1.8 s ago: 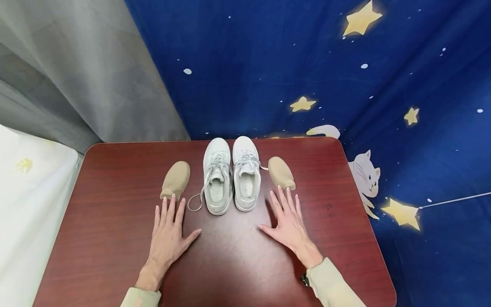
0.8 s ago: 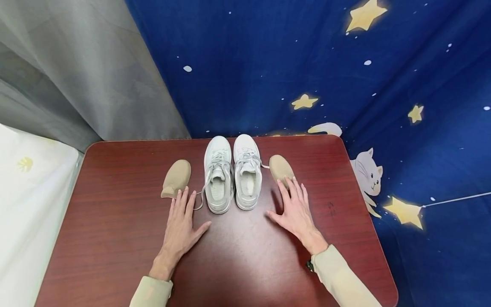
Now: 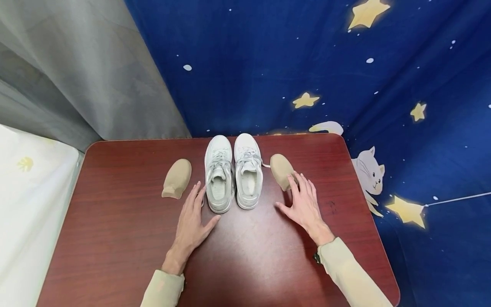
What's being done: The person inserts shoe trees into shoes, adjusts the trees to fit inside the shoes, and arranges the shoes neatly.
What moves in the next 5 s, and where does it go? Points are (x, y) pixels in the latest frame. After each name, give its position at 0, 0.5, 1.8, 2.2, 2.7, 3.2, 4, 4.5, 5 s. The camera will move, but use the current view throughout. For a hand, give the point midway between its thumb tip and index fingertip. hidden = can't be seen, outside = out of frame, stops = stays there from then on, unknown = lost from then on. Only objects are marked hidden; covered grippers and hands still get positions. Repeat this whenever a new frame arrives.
left hand: (207, 202) (216, 203) (235, 197) (237, 194) (238, 192) (239, 191) (240, 189) (240, 188) (241, 193)
right hand: (279, 191) (279, 190) (281, 181) (281, 180) (282, 180) (282, 182) (282, 182) (282, 183) (281, 186)

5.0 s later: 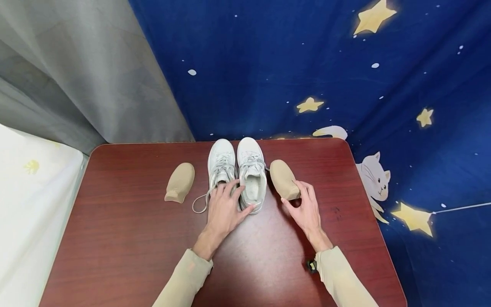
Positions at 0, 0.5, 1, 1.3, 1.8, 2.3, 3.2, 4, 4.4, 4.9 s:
beige shoe tree: (284, 180) (285, 184) (283, 187) (280, 189) (278, 191) (272, 194) (266, 196) (263, 195) stops
right hand: (284, 191) (283, 194) (281, 195) (280, 197) (277, 199) (271, 202) (263, 202) (260, 200) stops

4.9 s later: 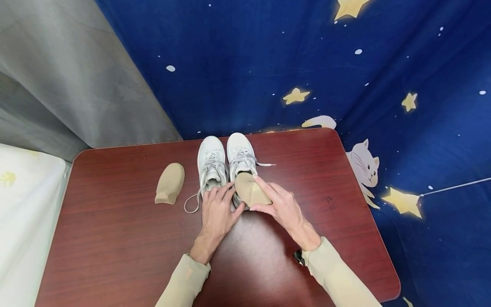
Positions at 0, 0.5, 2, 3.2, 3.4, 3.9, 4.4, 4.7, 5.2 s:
beige shoe tree: (251, 190) (249, 188) (247, 187) (245, 185) (245, 185) (245, 185) (244, 181) stops
right hand: (250, 194) (247, 191) (245, 189) (241, 185) (240, 185) (242, 184) (241, 180) stops

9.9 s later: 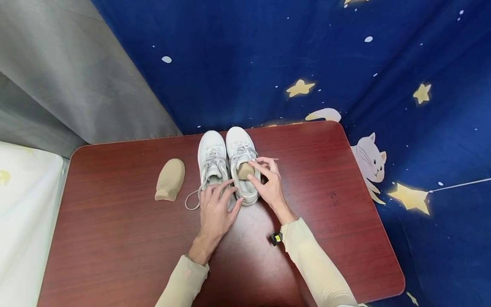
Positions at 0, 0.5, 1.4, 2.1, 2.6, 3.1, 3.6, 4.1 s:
left hand: (235, 194) (232, 193) (218, 192) (202, 187) (195, 187) (190, 186) (182, 183) (175, 183)
right hand: (245, 170) (247, 171) (248, 176) (238, 184) (229, 191) (225, 197) stops

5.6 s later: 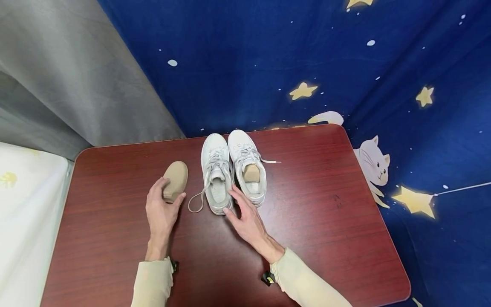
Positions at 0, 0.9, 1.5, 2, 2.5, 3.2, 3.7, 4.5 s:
beige shoe tree: (175, 181) (174, 181) (175, 180) (175, 181) (178, 186) (182, 187) (184, 188) (185, 193)
left hand: (170, 188) (167, 192) (167, 189) (167, 188) (169, 189) (173, 191) (176, 192) (178, 194)

